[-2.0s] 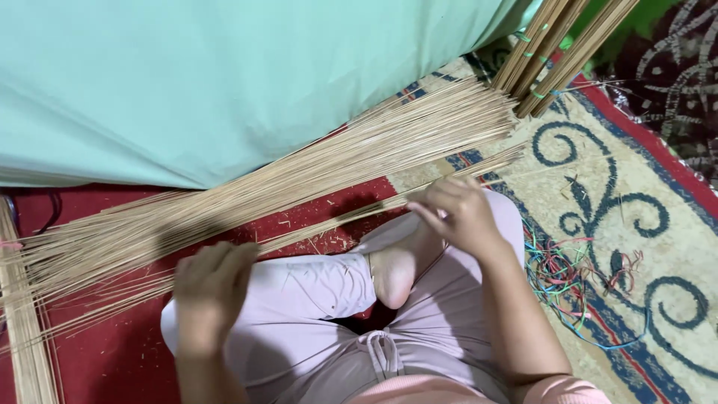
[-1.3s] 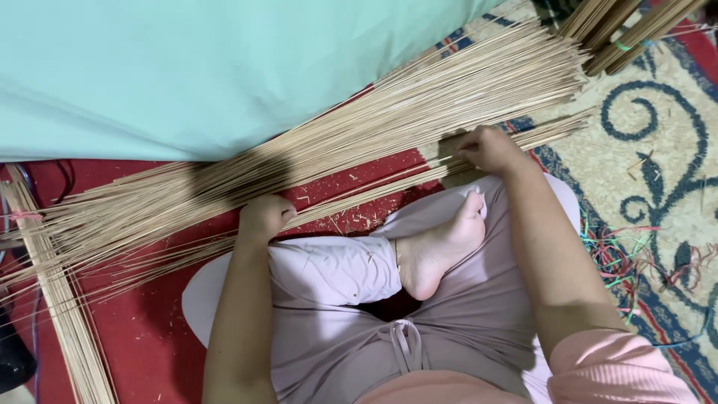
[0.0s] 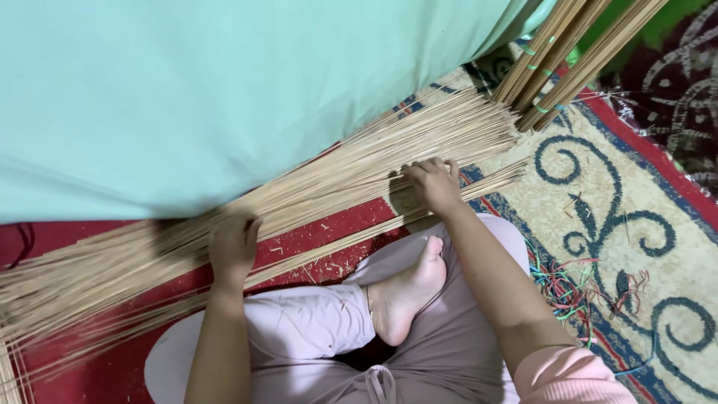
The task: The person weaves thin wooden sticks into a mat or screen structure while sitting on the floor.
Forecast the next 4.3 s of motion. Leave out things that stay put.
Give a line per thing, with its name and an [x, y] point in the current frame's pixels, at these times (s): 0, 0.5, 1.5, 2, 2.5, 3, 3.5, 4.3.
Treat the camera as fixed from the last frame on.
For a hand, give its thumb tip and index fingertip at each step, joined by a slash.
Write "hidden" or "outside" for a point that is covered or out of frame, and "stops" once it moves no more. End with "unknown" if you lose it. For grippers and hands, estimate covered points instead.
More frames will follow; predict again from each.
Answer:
thin wooden stick: hidden [249, 281] [198, 378] outside outside outside outside outside
left hand: [260, 217]/[255, 221] [261, 280]/[262, 273] [192, 369]/[186, 360] [279, 351]/[283, 353] [274, 362]/[272, 357] [295, 356]/[295, 360] [277, 368]/[279, 366] [323, 357]/[323, 353]
right hand: [413, 181]/[405, 173] [400, 209]/[397, 202] [481, 268]/[479, 257] [418, 301]/[419, 297] [434, 302]/[430, 291] [422, 313]/[410, 309] [429, 308]/[419, 310] [408, 327]/[390, 327]

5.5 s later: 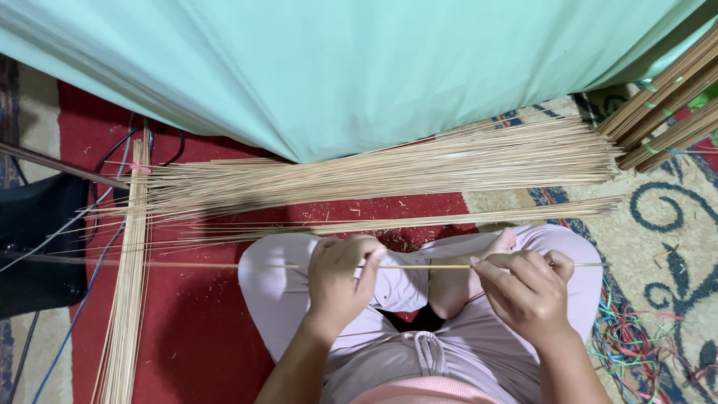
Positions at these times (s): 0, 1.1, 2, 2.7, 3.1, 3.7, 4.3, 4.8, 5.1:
thin wooden stick: [301, 266] [362, 265] [469, 225] [468, 231] [480, 234] [472, 241] [463, 228] [475, 248] [487, 259]
left hand: [377, 250]/[378, 253] [391, 266]/[386, 259] [331, 232]/[337, 228] [357, 237]/[355, 235] [368, 236]/[366, 235] [384, 243]/[382, 244] [391, 221]/[389, 226] [397, 245]/[392, 241] [400, 253]/[395, 251]
right hand: [483, 267]/[472, 263] [457, 266]/[448, 257] [508, 235]/[507, 226] [490, 238]/[486, 227] [496, 241]/[495, 237] [453, 247]/[452, 241] [460, 232]/[458, 227] [466, 246]/[461, 250] [470, 257]/[466, 258]

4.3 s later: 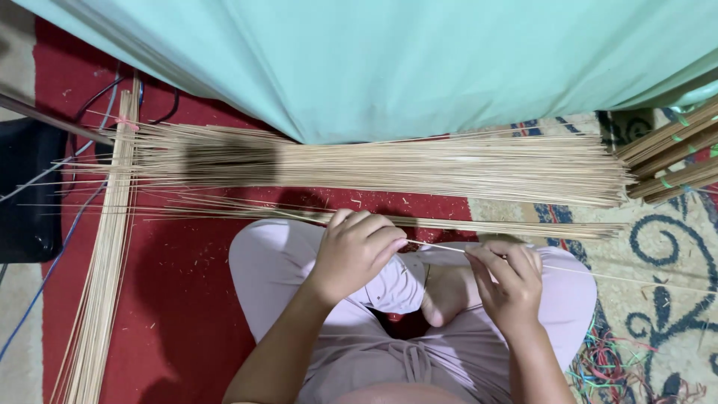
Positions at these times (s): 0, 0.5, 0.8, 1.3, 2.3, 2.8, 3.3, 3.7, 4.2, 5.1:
thin wooden stick: [477, 254] [490, 281] [501, 296] [516, 294] [511, 293] [484, 246] [474, 236] [466, 236] [469, 230] [488, 264]
left hand: [402, 236]/[399, 241] [409, 266]/[403, 261] [410, 276]/[404, 271] [408, 268]/[404, 267] [414, 269]/[410, 270] [406, 239]/[400, 232] [397, 230]/[392, 225] [413, 234]/[407, 227] [414, 227]/[410, 227] [412, 248]/[406, 245]
right hand: [471, 254]/[471, 251] [478, 275]/[473, 279] [482, 288]/[478, 290] [486, 287]/[482, 289] [492, 285]/[483, 287] [460, 246]/[452, 241] [443, 235]/[441, 232] [443, 233]/[438, 229] [444, 231]/[439, 225] [479, 262]/[475, 254]

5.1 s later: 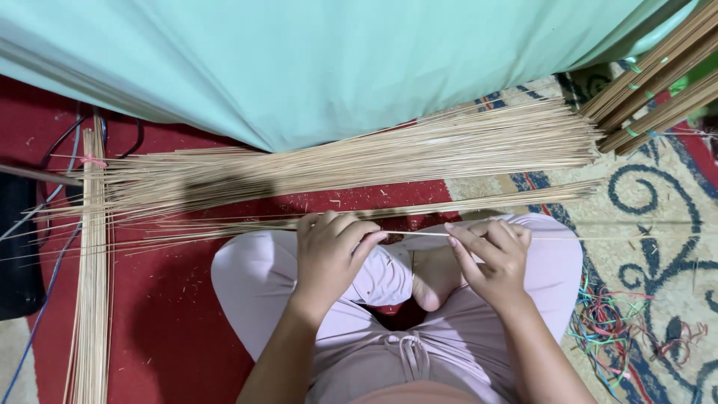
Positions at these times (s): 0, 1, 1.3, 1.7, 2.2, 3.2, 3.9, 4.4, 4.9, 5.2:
thin wooden stick: [460, 236] [470, 243] [469, 247] [477, 253] [493, 260] [512, 246] [503, 251] [516, 258] [513, 245] [511, 248]
left hand: [383, 233]/[377, 231] [383, 238]/[378, 244] [387, 243]/[380, 247] [401, 249]/[397, 254] [391, 260]/[396, 264] [390, 239]/[396, 238] [382, 245]/[390, 246] [366, 258]/[374, 259] [375, 245]/[384, 244] [378, 256]/[386, 255]
right hand: [452, 236]/[447, 229] [463, 246]/[457, 238] [459, 251]/[452, 243] [482, 253]/[478, 249] [475, 259]/[470, 253] [456, 247]/[451, 240] [457, 252]/[453, 244] [446, 260]/[439, 252] [451, 246]/[448, 236] [459, 252]/[450, 247]

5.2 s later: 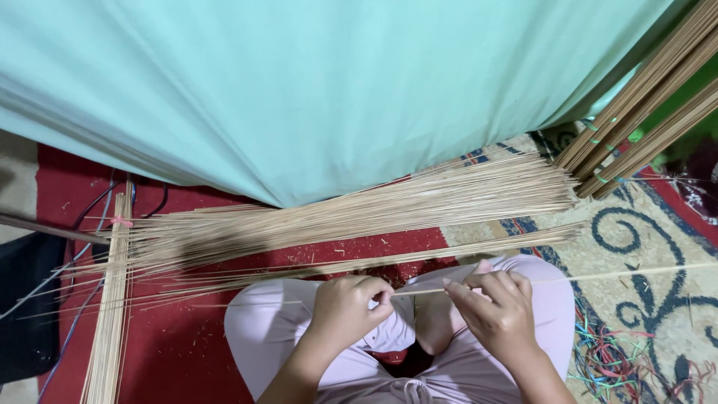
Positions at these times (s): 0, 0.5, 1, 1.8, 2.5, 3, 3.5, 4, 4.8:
thin wooden stick: [499, 284] [497, 300] [513, 307] [515, 305] [517, 313] [527, 319] stops
left hand: [381, 297]/[388, 296] [375, 309]/[376, 308] [379, 310]/[381, 316] [381, 311]/[387, 312] [385, 311]/[381, 311] [389, 319]/[383, 316] [383, 325]/[379, 328] [375, 329]/[381, 326] [376, 316]/[382, 317]
right hand: [454, 290]/[445, 285] [447, 304]/[441, 297] [454, 306]/[449, 302] [461, 306]/[455, 300] [463, 312]/[451, 308] [468, 313]/[461, 310] [466, 319]/[459, 313] [462, 320]/[457, 314] [461, 313]/[458, 310]

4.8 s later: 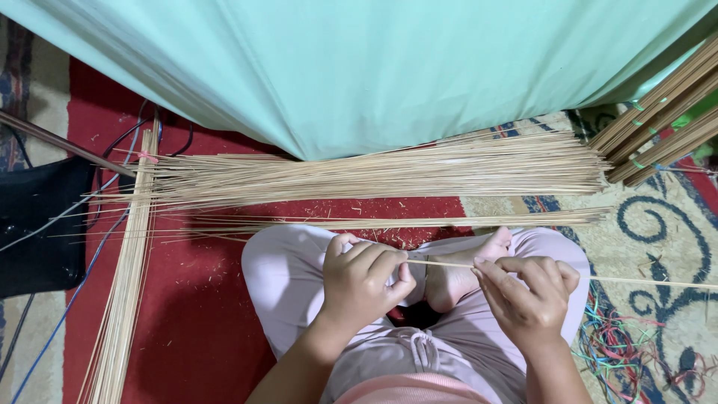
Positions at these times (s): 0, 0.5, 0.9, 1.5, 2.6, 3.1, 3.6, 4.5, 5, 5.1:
thin wooden stick: [550, 274] [547, 264] [546, 268] [542, 275] [526, 251] [521, 241] [455, 253] [387, 219] [390, 228] [391, 227]
left hand: [398, 259]/[404, 260] [391, 253]/[398, 254] [386, 241]/[386, 238] [403, 262]/[404, 261] [274, 246]/[277, 241] [311, 240]/[308, 244] [387, 261]/[395, 253] [370, 223]/[372, 218] [363, 233]/[366, 228] [366, 231]/[367, 226]
right hand: [481, 268]/[479, 264] [477, 261]/[474, 255] [480, 267]/[477, 261] [487, 272]/[484, 266] [594, 255]/[599, 255] [658, 273]/[659, 260] [472, 252]/[461, 241] [474, 216]/[474, 213] [464, 230]/[459, 222] [465, 228]/[462, 221]

